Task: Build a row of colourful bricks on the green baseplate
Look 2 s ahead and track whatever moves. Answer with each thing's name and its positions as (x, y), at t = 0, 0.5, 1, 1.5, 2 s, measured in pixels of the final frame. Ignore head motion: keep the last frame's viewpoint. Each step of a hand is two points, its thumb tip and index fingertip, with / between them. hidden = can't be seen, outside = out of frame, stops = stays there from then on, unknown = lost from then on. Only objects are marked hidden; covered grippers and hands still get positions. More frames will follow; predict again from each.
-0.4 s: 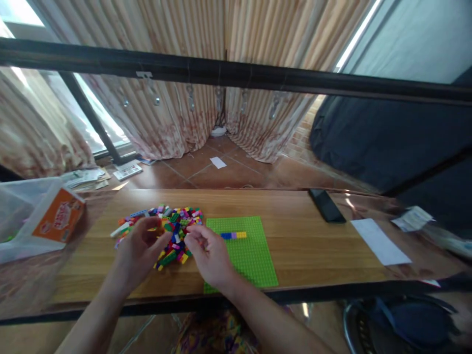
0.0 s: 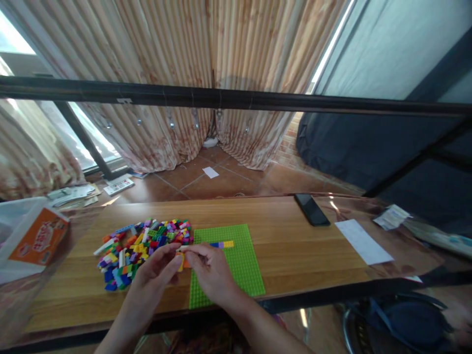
small cluster of colourful bricks: (182, 258) (208, 258) (207, 255) hidden hidden
left hand: (185, 258)/(183, 249) (207, 248)/(209, 253) (201, 246)/(206, 252) (120, 244)/(126, 242) (129, 244)/(138, 239)
right hand: (185, 255)/(175, 256) (211, 249)/(205, 252) (212, 247)/(209, 252) (145, 241)/(145, 247) (139, 245)/(139, 248)

